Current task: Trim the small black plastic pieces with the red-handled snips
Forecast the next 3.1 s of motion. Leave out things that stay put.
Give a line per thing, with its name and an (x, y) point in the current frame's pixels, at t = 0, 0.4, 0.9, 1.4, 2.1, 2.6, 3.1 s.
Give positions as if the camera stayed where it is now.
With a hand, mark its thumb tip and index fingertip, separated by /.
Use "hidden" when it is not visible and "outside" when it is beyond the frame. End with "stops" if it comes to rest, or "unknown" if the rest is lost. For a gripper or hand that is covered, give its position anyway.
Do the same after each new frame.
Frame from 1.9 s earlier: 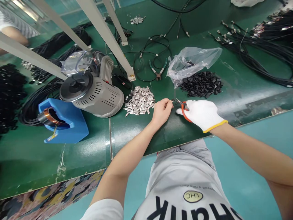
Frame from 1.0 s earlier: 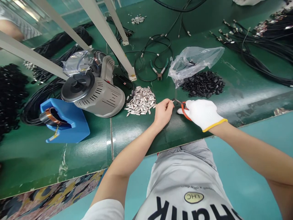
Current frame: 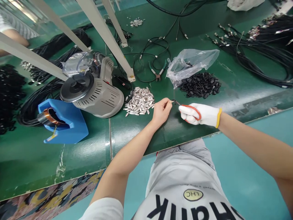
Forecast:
small black plastic piece: (174, 102) (178, 105) (175, 104) (175, 105) (176, 104) (177, 106) (180, 111)
left hand: (172, 101)/(171, 108) (177, 104)/(176, 110) (174, 101)/(171, 109) (174, 104)/(172, 110) (175, 106)/(172, 112) (175, 108)/(173, 113) (177, 112)/(173, 117)
right hand: (179, 108)/(186, 118) (190, 98)/(189, 113) (182, 114)/(192, 106) (184, 113)/(194, 104) (181, 114)/(196, 110) (182, 119)/(193, 122) unknown

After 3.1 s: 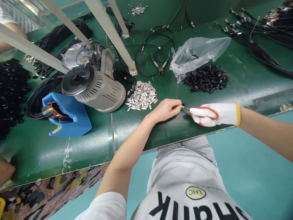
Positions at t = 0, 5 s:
left hand: (180, 107)/(176, 113) (204, 51)/(205, 52)

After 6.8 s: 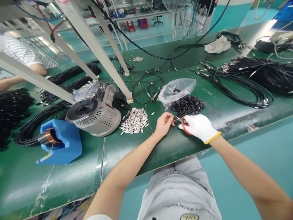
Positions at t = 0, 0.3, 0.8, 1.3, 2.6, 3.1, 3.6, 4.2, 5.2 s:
right hand: (181, 125)/(187, 121) (180, 126)/(187, 122) (178, 126)/(186, 123) (178, 127)/(187, 123) (175, 127)/(185, 124) stops

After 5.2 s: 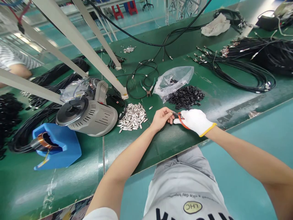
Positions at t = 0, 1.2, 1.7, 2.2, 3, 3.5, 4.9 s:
left hand: (174, 113)/(172, 114) (175, 113)/(172, 114) (175, 116)/(173, 115) (132, 98)/(132, 99) (115, 98)/(114, 97) (115, 99)/(114, 95) (123, 98)/(122, 97)
right hand: (174, 120)/(185, 118) (174, 120)/(184, 119) (175, 117)/(176, 113) stops

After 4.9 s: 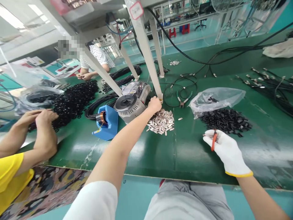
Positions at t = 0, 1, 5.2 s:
red-handled snips: (214, 139) (214, 139) (221, 136)
left hand: (159, 103)/(159, 101) (158, 102)/(155, 98) (155, 98)/(156, 97)
right hand: (205, 138)/(206, 134) (204, 139)/(206, 134) (211, 133)/(213, 130)

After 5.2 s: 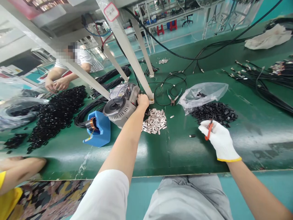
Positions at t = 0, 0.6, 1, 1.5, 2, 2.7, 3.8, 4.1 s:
red-handled snips: (210, 129) (229, 124) (233, 125) (231, 124) (228, 125) (207, 131) (198, 132) (198, 133)
small black plastic piece: (192, 136) (192, 136) (192, 136) (192, 136) (195, 135) (191, 128) (189, 127) (189, 128)
right hand: (200, 128)/(202, 124) (218, 121)/(220, 118) (222, 121)/(223, 119) (219, 122)/(221, 119) (217, 122)/(219, 119) (198, 132)/(201, 128) (195, 134)/(205, 131) (196, 135)/(207, 134)

